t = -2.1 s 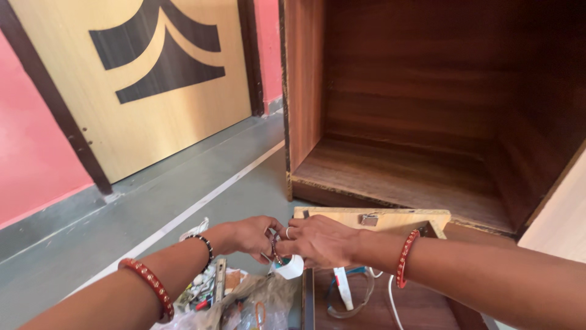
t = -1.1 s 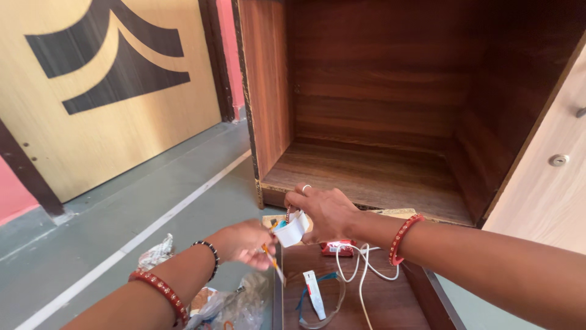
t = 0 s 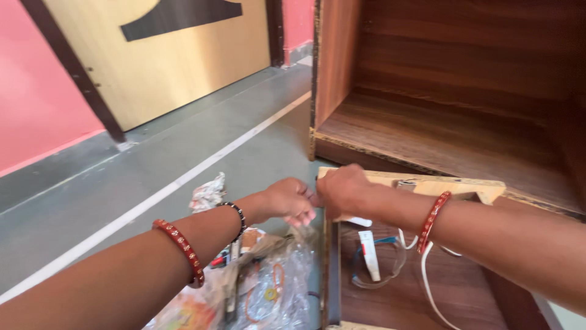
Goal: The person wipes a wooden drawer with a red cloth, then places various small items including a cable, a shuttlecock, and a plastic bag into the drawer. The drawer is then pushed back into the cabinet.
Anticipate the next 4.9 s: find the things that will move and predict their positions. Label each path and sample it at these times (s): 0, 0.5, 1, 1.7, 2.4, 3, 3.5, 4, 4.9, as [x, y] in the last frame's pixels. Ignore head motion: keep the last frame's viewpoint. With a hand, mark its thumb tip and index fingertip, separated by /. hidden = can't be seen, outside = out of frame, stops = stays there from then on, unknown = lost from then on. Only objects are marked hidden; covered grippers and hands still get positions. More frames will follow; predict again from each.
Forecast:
orange cord: [266, 293] [251, 302] [275, 145] [392, 177] [421, 305] stops
pill blister pack: hidden hidden [264, 285] [264, 285] [264, 285] [267, 277] [269, 270] [335, 248] [341, 293]
large clear plastic bag: [275, 289] [275, 289] [275, 289] [275, 289] [275, 289] [275, 289] [275, 289] [275, 289] [259, 300]
left hand: [311, 209]/[315, 208] [233, 256]/[231, 256] [250, 196]/[251, 208] [387, 120]/[390, 133] [316, 252]/[306, 244] [232, 282]/[224, 281] [243, 266]/[239, 262] [309, 249]/[309, 244] [257, 275]/[256, 265]
right hand: [334, 213]/[328, 203] [267, 268]/[258, 263] [287, 132]/[283, 132] [372, 175]/[368, 186] [353, 245]/[341, 237] [259, 293]/[260, 268] [267, 264]/[260, 260] [338, 239]/[332, 234] [297, 313]/[288, 301]

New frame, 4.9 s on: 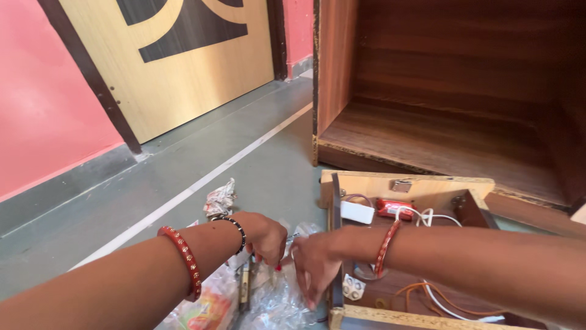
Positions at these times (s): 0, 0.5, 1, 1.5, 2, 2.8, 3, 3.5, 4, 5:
large clear plastic bag: [282, 289] [280, 227] [267, 196] [289, 183] [139, 104] [37, 211] [25, 206] outside outside [17, 266]
strip of foil sachets: [141, 259] [141, 259] [141, 259] [141, 259] [141, 259] [141, 259] [141, 259] [150, 257] [133, 208] [118, 217]
left hand: [276, 273]/[274, 265] [283, 218]/[276, 200] [234, 164]/[210, 164] [289, 217]/[253, 162] [84, 61]/[80, 51] [108, 235]/[42, 221] [50, 252]/[17, 228] [113, 261]/[110, 239] [148, 245]/[144, 220] [143, 231]/[142, 216]
right hand: [315, 305]/[306, 296] [279, 185]/[277, 177] [315, 169]/[320, 170] [303, 145]/[292, 160] [227, 71]/[230, 47] [163, 188]/[158, 193] [160, 193]/[176, 181] [193, 245]/[182, 230] [143, 204]/[142, 197] [121, 214]/[121, 202]

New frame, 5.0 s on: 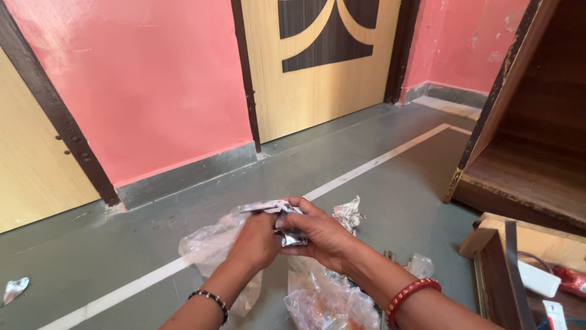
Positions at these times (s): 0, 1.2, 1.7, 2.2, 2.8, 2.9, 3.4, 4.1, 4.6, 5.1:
large clear plastic bag: [218, 252] [254, 269] [240, 264] [240, 264] [240, 264] [240, 264] [240, 264] [242, 255] [245, 251] [252, 255]
strip of foil sachets: [282, 223] [267, 270] [267, 270] [267, 270] [267, 270] [267, 270] [267, 270] [267, 270] hidden hidden
plastic bag of colourful items: [325, 303] [325, 303] outside outside outside stops
small clear plastic wrapper: [377, 294] [377, 294] [377, 294] [377, 294] [318, 317] [313, 310] [317, 325] [296, 250] [293, 216] [251, 271]
left hand: [284, 239]/[283, 223] [254, 238]/[261, 220] [377, 327]/[378, 278] outside [310, 322]/[316, 303] [306, 317]/[313, 303] [303, 319]/[301, 325] [231, 259]/[226, 220] [235, 257]/[254, 217] [255, 223]/[254, 181]
right hand: [285, 221]/[279, 208] [291, 238]/[286, 227] [399, 318]/[378, 305] outside/[381, 313] outside outside outside/[346, 317] [298, 227]/[294, 229] [281, 213]/[277, 214] [245, 249]/[246, 254]

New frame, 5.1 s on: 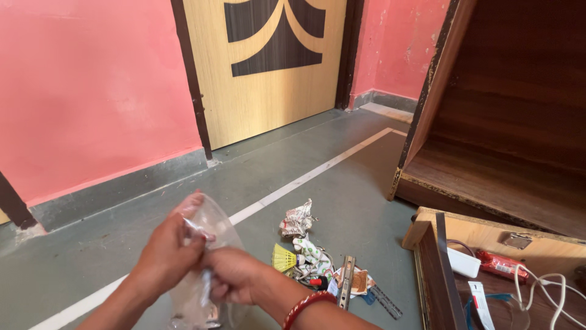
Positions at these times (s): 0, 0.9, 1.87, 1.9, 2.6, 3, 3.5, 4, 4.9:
large clear plastic bag: [203, 266] [214, 220] [203, 254] stops
strip of foil sachets: hidden [225, 231] [215, 255] stops
white cloth with green dots: [312, 258] [312, 258] [301, 279] [301, 278] outside outside stops
small red and black bottle: [318, 282] [318, 282] [318, 282] [318, 282] [318, 282] [343, 287] [375, 293] [351, 276] [381, 259]
dark blue thread spool: hidden hidden hidden hidden [328, 301] [328, 301] [328, 301] [328, 301] [336, 244]
left hand: [203, 232]/[202, 186] [171, 237]/[167, 180] [277, 292]/[269, 273] [278, 293]/[269, 274] outside/[293, 305] [291, 326]/[298, 302] [293, 319]/[292, 290] [281, 269]/[280, 272] [303, 197]/[325, 220]
right hand: [195, 261]/[197, 266] [282, 257]/[260, 229] [314, 297]/[308, 288] [313, 305]/[305, 296] [335, 287]/[330, 283] [333, 322]/[337, 306] [345, 270]/[344, 282] [326, 283]/[329, 282] [337, 219]/[332, 235]

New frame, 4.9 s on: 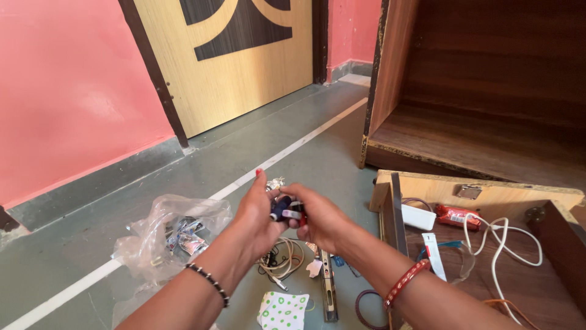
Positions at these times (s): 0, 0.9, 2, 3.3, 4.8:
large clear plastic bag: [174, 237] [174, 237] [174, 237] [174, 237] [170, 225]
white cloth with green dots: [283, 312] outside outside [281, 263] [163, 217]
dark blue thread spool: [279, 209] [319, 293] hidden [307, 228] hidden
dark maroon ring band: [372, 310] [372, 310] [379, 314] [301, 265] hidden
left hand: [258, 171]/[284, 191] outside/[279, 326] outside/[295, 313] [273, 253]/[271, 248] [150, 186]/[165, 205]
right hand: [286, 187]/[283, 203] [314, 317]/[321, 300] [363, 310]/[369, 294] [290, 241]/[292, 233] [149, 251]/[163, 223]

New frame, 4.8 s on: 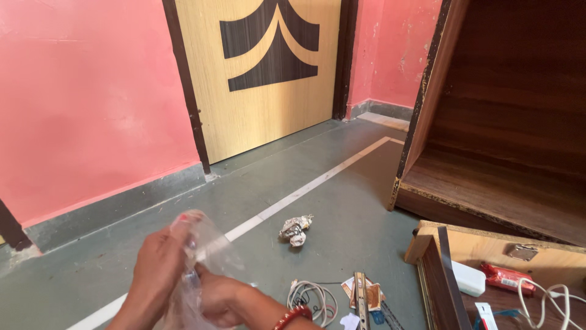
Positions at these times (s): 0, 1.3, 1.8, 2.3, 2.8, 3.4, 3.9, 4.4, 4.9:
large clear plastic bag: [197, 266] [251, 268] [241, 284] [220, 298] [248, 307] [268, 285] [257, 283] [245, 287] [248, 281]
strip of foil sachets: hidden [248, 294] [244, 296] hidden hidden [275, 307] [262, 303] [252, 300] [258, 300]
white cloth with green dots: [190, 257] [238, 263] [235, 265] hidden hidden [247, 267] [250, 265] [237, 267] [246, 267]
crumpled newspaper ball: [296, 230] [298, 226] [282, 236] [223, 268] hidden hidden hidden hidden hidden
left hand: [183, 221]/[193, 243] [245, 278]/[251, 240] [225, 272]/[224, 236] [220, 231]/[223, 240] [243, 260]/[252, 236] [244, 321]/[256, 279] [249, 319]/[260, 280] [224, 303]/[224, 292] [228, 300]/[222, 291]
right hand: [171, 296]/[184, 260] [287, 259]/[284, 234] [280, 238]/[270, 232] [222, 273]/[215, 268] [236, 301]/[224, 287] outside/[250, 326] outside outside outside

